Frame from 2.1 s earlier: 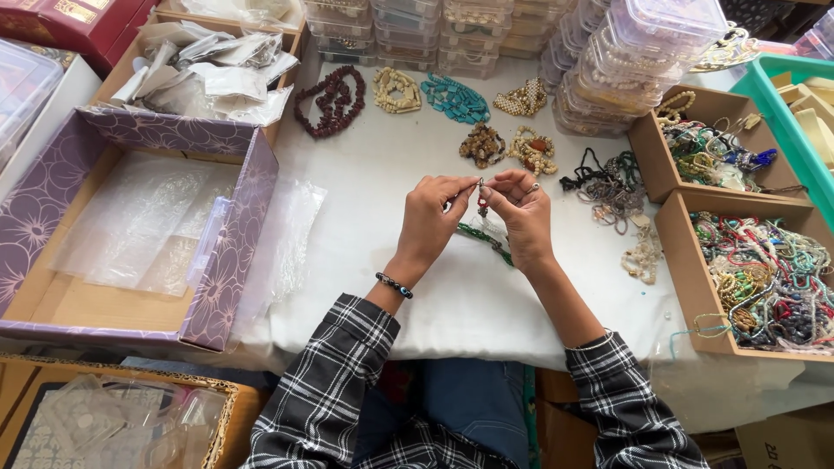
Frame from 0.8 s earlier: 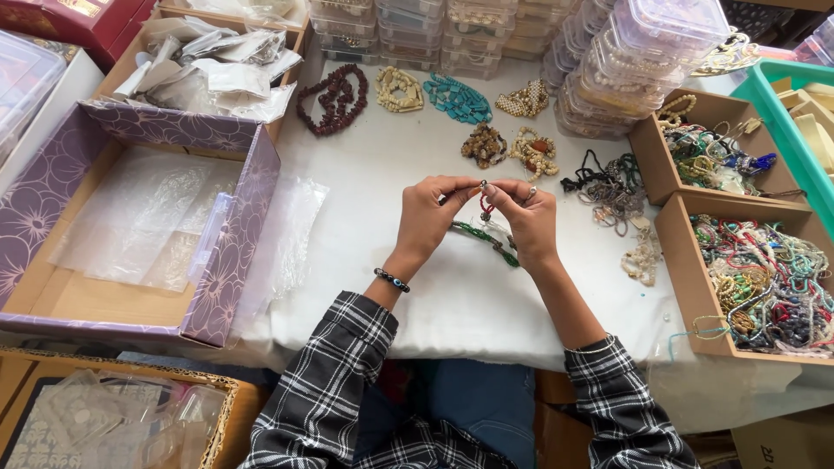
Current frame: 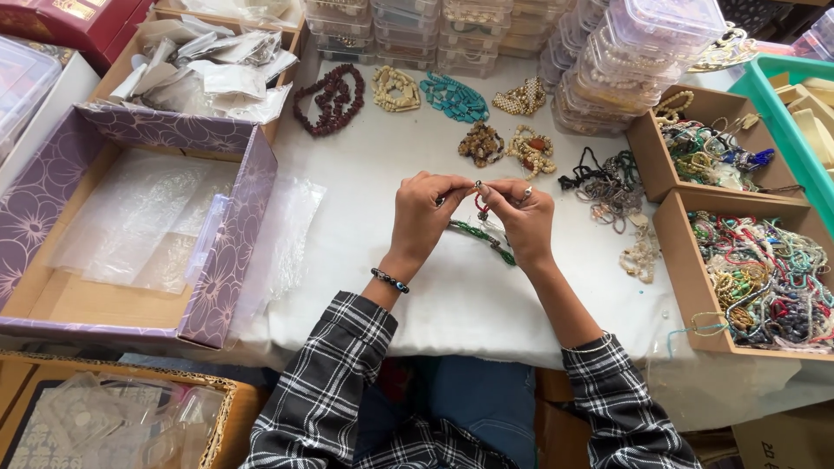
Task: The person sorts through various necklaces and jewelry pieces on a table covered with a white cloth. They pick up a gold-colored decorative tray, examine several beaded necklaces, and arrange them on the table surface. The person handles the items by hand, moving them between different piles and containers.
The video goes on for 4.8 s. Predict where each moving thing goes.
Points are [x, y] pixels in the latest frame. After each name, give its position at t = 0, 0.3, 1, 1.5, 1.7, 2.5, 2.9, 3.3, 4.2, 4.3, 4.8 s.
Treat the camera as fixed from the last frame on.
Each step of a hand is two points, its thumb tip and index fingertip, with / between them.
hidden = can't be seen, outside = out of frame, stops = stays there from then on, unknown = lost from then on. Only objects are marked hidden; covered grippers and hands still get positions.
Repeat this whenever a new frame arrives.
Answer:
right hand: [487, 191]/[483, 188] [488, 189]/[483, 186] [492, 189]/[488, 194] [491, 190]/[486, 193] [490, 191]/[487, 196] [490, 195]/[491, 201] [485, 199]/[478, 207] [493, 192]/[491, 200] [491, 196]/[493, 204] [491, 197]/[490, 206] [490, 197]/[484, 204]

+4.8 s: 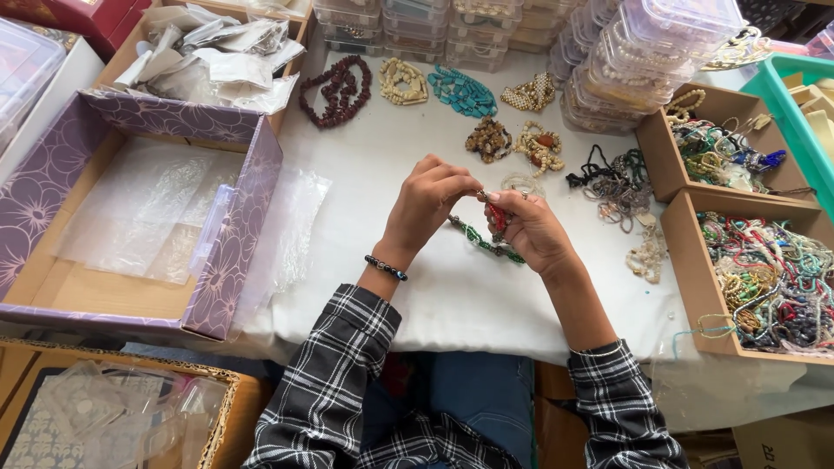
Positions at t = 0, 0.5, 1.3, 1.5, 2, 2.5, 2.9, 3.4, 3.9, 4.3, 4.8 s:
green, white and red multi-strand beaded necklace: [486, 238] [489, 238] [490, 237] [490, 237] [484, 231] [485, 233] [487, 231] [492, 209] [488, 214] [491, 211] [487, 205]
left hand: [471, 191]/[478, 185] [479, 195]/[480, 185] [476, 194]/[480, 184] [477, 195]/[481, 184] [472, 189]/[475, 182] [475, 189]/[482, 170] [474, 174]/[475, 166] [474, 149]/[477, 141] [471, 148]/[476, 141] [473, 145]/[475, 137] [468, 141]/[471, 133]
right hand: [497, 193]/[491, 199] [497, 190]/[492, 194] [497, 190]/[492, 195] [498, 186]/[494, 189] [494, 193]/[481, 181] [489, 192]/[493, 172] [485, 181]/[486, 172] [490, 149]/[491, 142] [483, 156]/[481, 148] [482, 152]/[483, 147] [484, 147]/[491, 147]

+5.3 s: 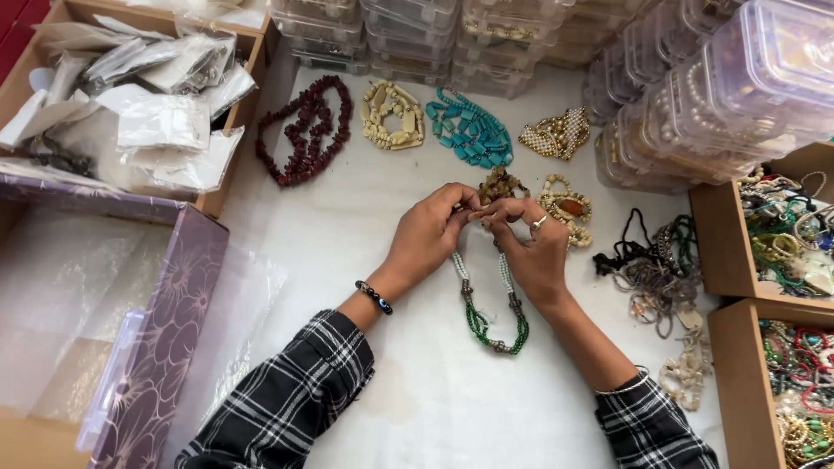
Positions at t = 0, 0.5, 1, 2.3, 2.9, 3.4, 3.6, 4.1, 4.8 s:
left hand: [470, 213]/[473, 202] [478, 216]/[483, 202] [471, 211]/[473, 204] [472, 207]/[477, 200] [472, 215]/[473, 209] [470, 216]/[472, 209] [467, 220]/[471, 210] [468, 228]/[473, 220] [468, 235]/[475, 222]
right hand: [489, 221]/[496, 217] [491, 217]/[495, 218] [482, 217]/[488, 199] [484, 215]/[481, 207] [492, 212]/[487, 211] [487, 218]/[484, 215] [485, 227]/[487, 221] [491, 242]/[489, 238] [492, 232]/[489, 229]

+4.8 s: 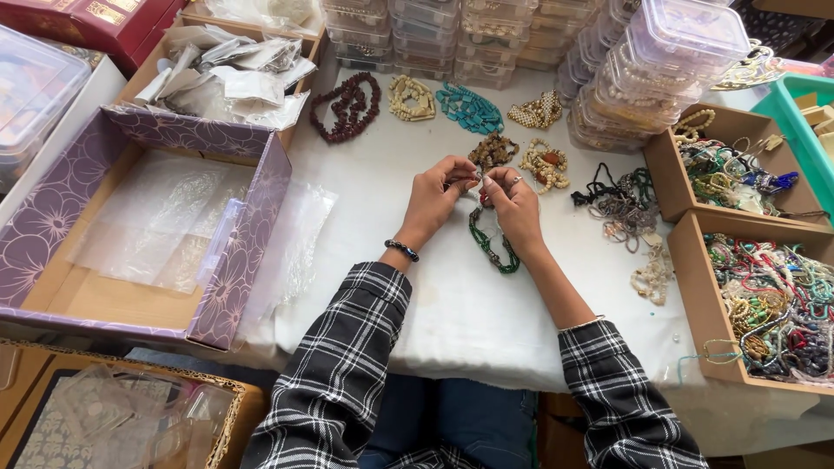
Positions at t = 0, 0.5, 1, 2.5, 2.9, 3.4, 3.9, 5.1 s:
green, white and red multi-strand beaded necklace: [491, 231] [490, 231] [488, 223] [481, 185] stops
left hand: [468, 182]/[473, 170] [478, 183]/[478, 158] [480, 156]/[484, 138] [470, 131]/[475, 117] [469, 123]/[471, 117] [469, 125]/[474, 113] [466, 125]/[472, 106] [471, 126]/[468, 111]
right hand: [486, 180]/[484, 180] [490, 180]/[487, 178] [497, 167]/[495, 168] [484, 129]/[481, 125] [481, 135]/[478, 133] [486, 129]/[483, 128] [484, 129]/[482, 129] [507, 113]/[504, 114]

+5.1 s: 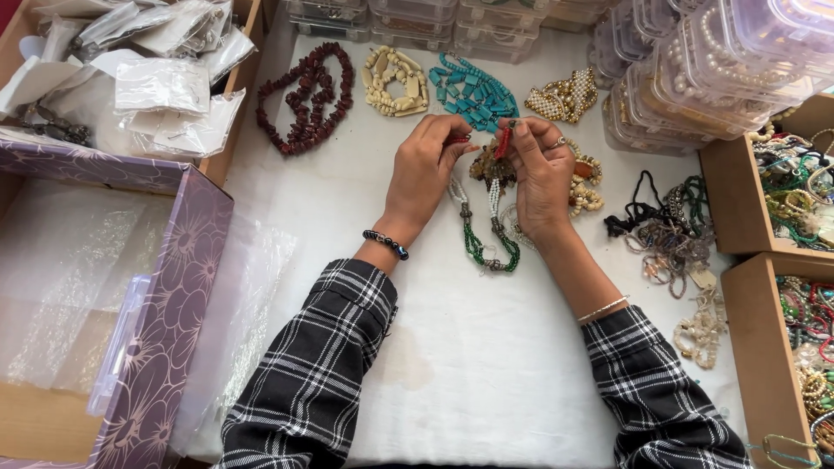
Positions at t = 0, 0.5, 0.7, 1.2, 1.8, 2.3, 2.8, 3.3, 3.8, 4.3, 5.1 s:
left hand: [472, 143]/[468, 123] [472, 149]/[471, 136] [471, 147]/[472, 135] [464, 145]/[469, 136] [473, 147]/[471, 136] [472, 146]/[470, 131] [477, 149]/[481, 133] [483, 148]/[482, 132] [485, 151]/[484, 139] [480, 149]/[479, 141] [472, 141]/[480, 128]
right hand: [522, 125]/[517, 123] [491, 136]/[487, 136] [489, 137]/[482, 138] [491, 140]/[487, 144] [493, 137]/[490, 142] [494, 143]/[488, 149] [490, 158]/[484, 152] [494, 154]/[500, 149] [493, 153]/[496, 150] [494, 151]/[486, 145] [498, 136]/[490, 137]

